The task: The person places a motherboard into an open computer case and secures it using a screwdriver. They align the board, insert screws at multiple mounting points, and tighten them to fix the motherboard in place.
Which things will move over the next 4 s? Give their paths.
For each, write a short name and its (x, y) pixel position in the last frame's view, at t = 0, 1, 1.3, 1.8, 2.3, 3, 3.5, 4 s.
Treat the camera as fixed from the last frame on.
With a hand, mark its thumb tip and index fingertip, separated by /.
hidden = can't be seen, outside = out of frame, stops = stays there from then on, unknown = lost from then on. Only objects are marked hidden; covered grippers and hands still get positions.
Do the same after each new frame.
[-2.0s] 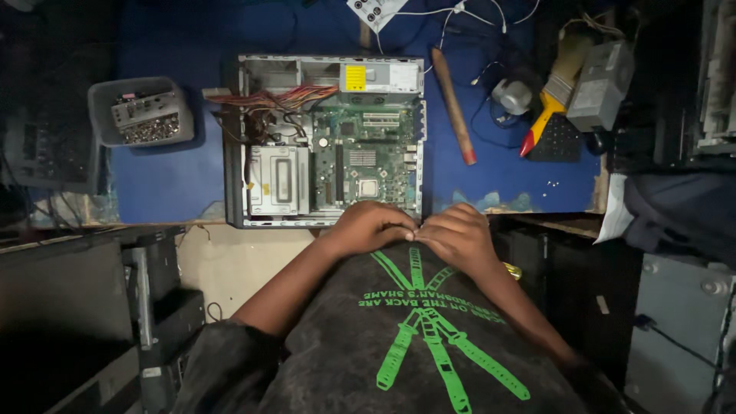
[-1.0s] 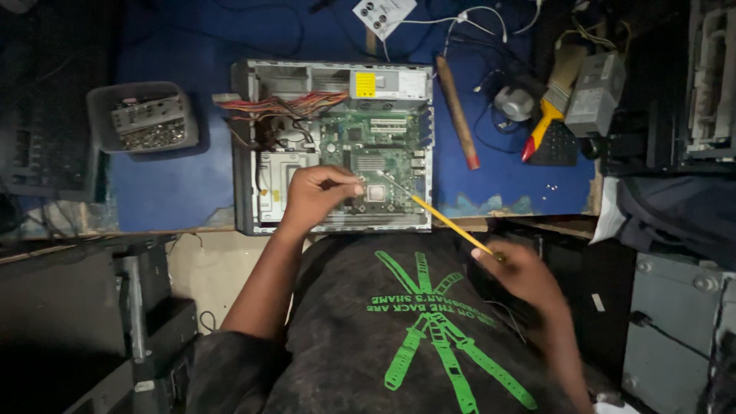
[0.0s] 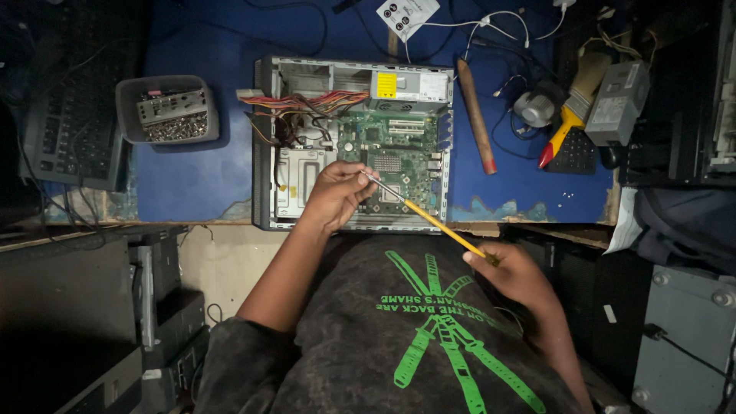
long yellow screwdriver: (435, 222) (430, 220) (418, 216) (430, 209) (452, 200) (476, 126) (474, 122) (472, 121)
small silver screw: (363, 173) (368, 163) (351, 156) (362, 151) hidden hidden hidden hidden
left hand: (363, 177)/(360, 168) (363, 166)/(367, 159) (350, 157)/(356, 153) (358, 153)/(365, 149) (391, 163)/(396, 159) (370, 204)/(371, 192) stops
right hand: (466, 258)/(473, 271) (459, 262)/(463, 272) (460, 276)/(459, 248) (469, 244)/(486, 238) (491, 242)/(515, 232) (501, 129)/(517, 109) (496, 122)/(509, 100) (489, 120)/(505, 98)

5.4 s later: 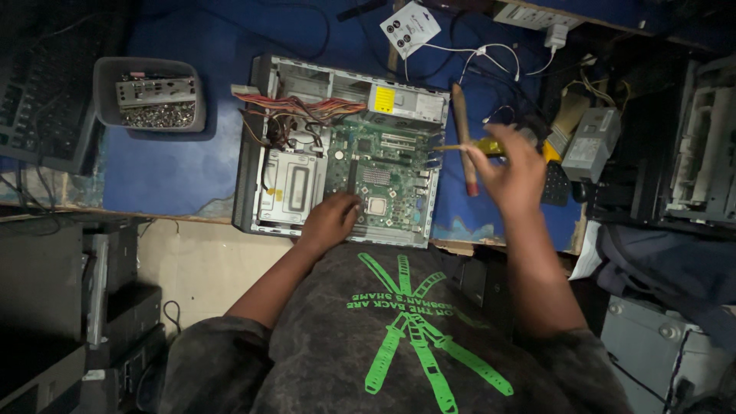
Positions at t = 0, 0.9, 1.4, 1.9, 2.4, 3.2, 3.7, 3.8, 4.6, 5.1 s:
long yellow screwdriver: (465, 147) (479, 131) (483, 128) (476, 128) (476, 129) (472, 119) (491, 145) (495, 156) (379, 197) (362, 219)
left hand: (355, 211)/(357, 202) (482, 140)/(487, 119) (475, 135)/(481, 125) (472, 141)/(478, 131) (478, 140)/(486, 125) (472, 127)/(489, 101) (454, 146)/(457, 126) (432, 146)/(435, 137) (389, 194)/(390, 198) (392, 220)/(391, 212)
right hand: (464, 146)/(492, 134) (502, 145)/(496, 116) (485, 118)/(489, 118) (468, 122)/(490, 119) (484, 112)/(506, 122) (485, 126)/(496, 111) (507, 151)/(524, 137) (518, 183)/(534, 174) (530, 231)/(539, 231) (524, 218)/(524, 219)

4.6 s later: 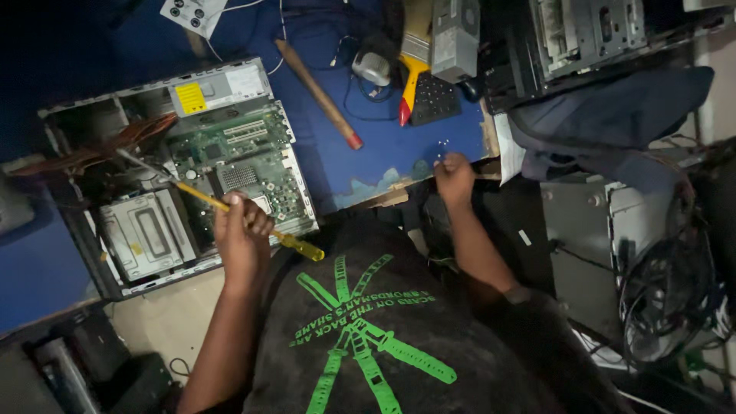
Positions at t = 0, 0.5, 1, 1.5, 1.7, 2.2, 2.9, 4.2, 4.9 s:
long yellow screwdriver: (224, 207) (222, 236) (280, 241) (245, 229) (219, 211) (284, 216) (274, 226) (261, 212) (120, 192)
small silver screw: hidden hidden (310, 234) (237, 228) (200, 226) (78, 217) (145, 211) (150, 180) hidden
left hand: (235, 199)/(240, 201) (256, 222)/(255, 213) (296, 249)/(293, 236) (271, 239)/(275, 233) (249, 228)/(250, 222) (68, 232)/(66, 215) (139, 221)/(141, 204) (160, 192)/(160, 179) (162, 207)/(150, 173)
right hand: (434, 156)/(443, 152) (420, 146)/(421, 147) (314, 240)/(312, 239) (291, 238)/(280, 225) (285, 263)/(278, 251) (329, 255)/(326, 248) (327, 262)/(323, 258) (327, 248)/(327, 234) (134, 196)/(107, 156)

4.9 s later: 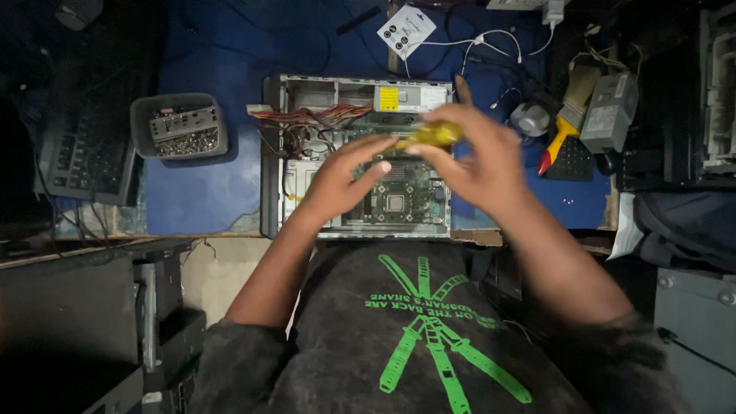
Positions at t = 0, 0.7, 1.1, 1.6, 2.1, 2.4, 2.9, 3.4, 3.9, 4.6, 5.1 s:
long yellow screwdriver: (414, 140) (360, 122) (357, 122) (356, 121) (347, 134) (357, 131) (353, 131) (340, 133) (345, 128) (345, 133) (342, 127)
left hand: (385, 168)/(390, 139) (354, 145)/(358, 132) (352, 143)/(354, 133) (351, 142)/(354, 133) (343, 146)/(351, 133) (354, 149)/(354, 136) (355, 148)/(354, 128) (356, 143)/(356, 116) (361, 140)/(353, 133) (355, 133)/(353, 115) (346, 130)/(348, 120)
right hand: (415, 147)/(429, 111) (351, 135)/(349, 100) (346, 135)/(344, 103) (343, 134)/(342, 101) (344, 136)/(332, 114) (333, 131)/(367, 126) (331, 120)/(376, 122) (327, 113)/(369, 122) (317, 134)/(334, 107) (363, 137)/(346, 115) (352, 132)/(347, 114)

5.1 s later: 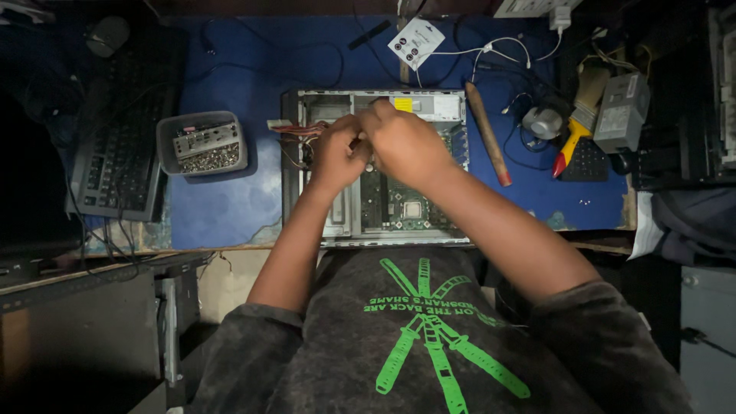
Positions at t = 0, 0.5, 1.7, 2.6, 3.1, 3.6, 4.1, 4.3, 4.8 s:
long yellow screwdriver: (362, 138) (361, 149) (395, 216) (443, 238) (437, 251) (398, 235) (423, 227) stops
small silver screw: hidden hidden hidden (486, 233) (463, 249) (412, 216) (352, 177) stops
left hand: (365, 141)/(367, 131) (372, 153)/(374, 132) (413, 206)/(413, 205) (468, 240)/(468, 228) (459, 253)/(465, 242) (394, 208)/(398, 204) (341, 183)/(349, 171) (350, 182)/(359, 171) (354, 183)/(361, 171)
right hand: (373, 143)/(368, 125) (364, 143)/(369, 125) (584, 199)/(592, 194) (497, 220)/(492, 219) (462, 246)/(460, 248) (434, 267)/(428, 259) (459, 264)/(454, 262) stops

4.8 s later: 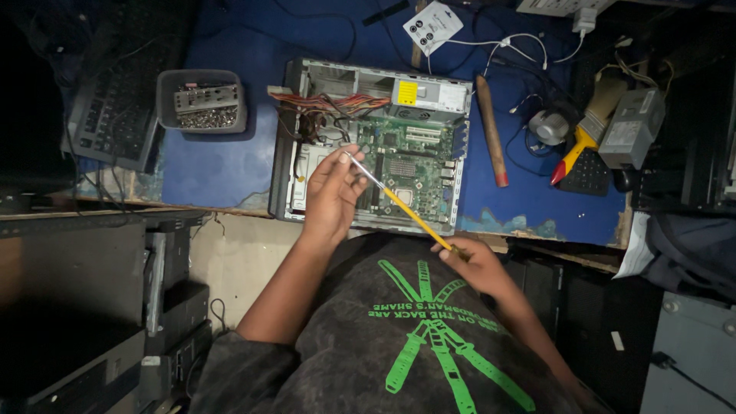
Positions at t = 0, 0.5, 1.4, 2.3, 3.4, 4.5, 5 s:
long yellow screwdriver: (409, 212) (404, 209) (453, 201) (380, 203) (375, 199) (353, 208) (350, 215)
left hand: (343, 159)/(352, 148) (337, 154)/(343, 147) (368, 158)/(374, 158) (368, 210)/(376, 200) (361, 207)/(370, 198) (359, 216)/(360, 194) (364, 216)/(366, 197)
right hand: (441, 256)/(435, 251) (444, 262)/(444, 245) (512, 252)/(530, 235) (377, 215)/(377, 188) (369, 210)/(367, 184) (347, 222)/(345, 197) (351, 228)/(344, 201)

